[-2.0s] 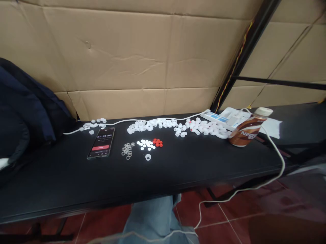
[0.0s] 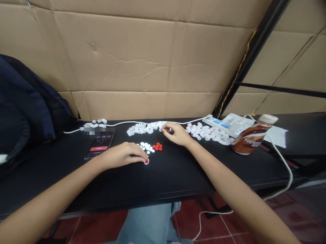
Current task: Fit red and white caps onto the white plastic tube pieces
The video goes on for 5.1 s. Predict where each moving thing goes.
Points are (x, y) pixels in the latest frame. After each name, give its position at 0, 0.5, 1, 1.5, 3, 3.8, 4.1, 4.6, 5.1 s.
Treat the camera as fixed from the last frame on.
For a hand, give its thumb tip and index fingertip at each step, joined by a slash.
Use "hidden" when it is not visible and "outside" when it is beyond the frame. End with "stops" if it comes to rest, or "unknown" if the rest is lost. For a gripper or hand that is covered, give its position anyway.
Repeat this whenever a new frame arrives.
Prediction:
translucent white cap: (146, 162) (146, 162) (146, 162) (146, 162) (146, 162) (147, 161) (148, 161) (147, 161) (145, 152)
white plastic tube piece: hidden hidden hidden hidden hidden hidden hidden (163, 135) (154, 138)
left hand: (145, 161)/(150, 162) (155, 156)/(158, 157) (145, 150)/(147, 152) (142, 157)/(141, 159) (137, 150)/(138, 150) (146, 165)/(148, 166) (147, 164)/(148, 166) (145, 163)/(147, 164) (144, 156)/(149, 152)
right hand: (165, 131)/(162, 132) (165, 131)/(162, 132) (165, 132)/(163, 133) (164, 133)/(162, 134) (164, 134)/(161, 134) (167, 130)/(164, 130) (166, 133)/(161, 127) (162, 135)/(164, 136) (154, 140)/(154, 138)

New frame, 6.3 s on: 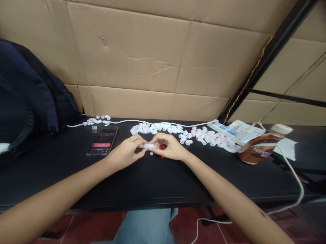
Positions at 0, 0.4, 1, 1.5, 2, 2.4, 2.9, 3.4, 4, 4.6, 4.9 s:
white plastic tube piece: (152, 146) (152, 146) (152, 146) (153, 147) (152, 147) (152, 147) (153, 146) (153, 146) (156, 153) hidden hidden
left hand: (145, 149)/(148, 145) (144, 150)/(148, 146) (147, 149)/(148, 146) (148, 147)/(154, 146) (148, 144)/(150, 137) (147, 147)/(150, 144) (148, 147)/(149, 145) (149, 146)/(147, 148) (149, 152)/(148, 149) (141, 137)/(141, 137) (145, 132)/(146, 131)
right hand: (151, 151)/(150, 147) (152, 151)/(150, 146) (151, 152)/(151, 146) (152, 149)/(153, 145) (152, 148)/(154, 144) (152, 150)/(153, 146) (153, 150)/(153, 145) (153, 146)/(153, 144) (154, 148)/(155, 151) (197, 127)/(201, 128) (201, 127)/(204, 127)

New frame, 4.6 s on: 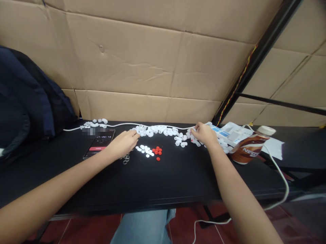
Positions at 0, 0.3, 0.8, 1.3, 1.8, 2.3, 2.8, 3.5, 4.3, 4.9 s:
translucent white cap: hidden hidden (151, 160) (151, 168) stops
small red disc: (158, 159) (158, 159) (158, 159) (159, 158) (151, 164) (150, 167) (150, 167) (150, 165) (150, 167) hidden
left hand: (138, 139)/(138, 140) (142, 134)/(143, 134) (149, 161)/(150, 163) (155, 159)/(160, 160) (149, 165)/(153, 167) (147, 163)/(151, 163) (149, 170)/(153, 168) (149, 167)/(155, 163) (144, 160)/(149, 160) (150, 165)/(152, 167)
right hand: (192, 129)/(195, 130) (195, 130)/(199, 129) (188, 126)/(190, 128) (185, 127)/(186, 128) (179, 129)/(180, 130) (175, 131)/(177, 133) (172, 133)/(173, 135) (171, 134)/(172, 136) stops

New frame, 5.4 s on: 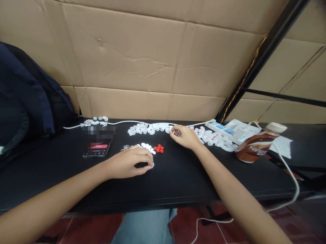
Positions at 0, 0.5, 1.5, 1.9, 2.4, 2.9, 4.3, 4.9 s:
left hand: (150, 167)/(153, 170) (137, 151)/(137, 151) (134, 148)/(134, 150) (137, 149)/(137, 150) (148, 161)/(152, 162) (150, 167)/(154, 168) stops
right hand: (172, 132)/(172, 135) (172, 133)/(173, 135) (172, 133)/(173, 135) (171, 133)/(173, 135) (171, 133)/(172, 135) (171, 133)/(172, 135) (158, 135)/(152, 130) (159, 135)/(155, 134)

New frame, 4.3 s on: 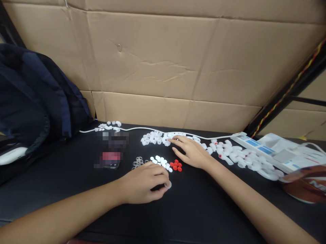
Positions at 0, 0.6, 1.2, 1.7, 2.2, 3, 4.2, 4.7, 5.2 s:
translucent white cap: (169, 184) (169, 185) (169, 185) (168, 184) (165, 173) (161, 166) (163, 161) stops
white plastic tube piece: hidden (171, 144) (172, 147) (175, 149) (176, 152) (167, 165) (170, 166) stops
small white disc: hidden hidden hidden (168, 185) (165, 174) hidden hidden hidden hidden
left hand: (166, 189)/(170, 190) (166, 189)/(170, 190) (166, 189)/(171, 190) (165, 189)/(171, 185) (163, 178)/(167, 174) (162, 170)/(165, 164) (162, 164)/(165, 159) (162, 165)/(164, 165) (161, 164)/(163, 168)
right hand: (175, 148)/(167, 141) (177, 148)/(170, 145) (177, 149)/(171, 147) (177, 151)/(174, 150) (178, 155)/(175, 154) (170, 167)/(164, 165) (169, 163)/(170, 163) stops

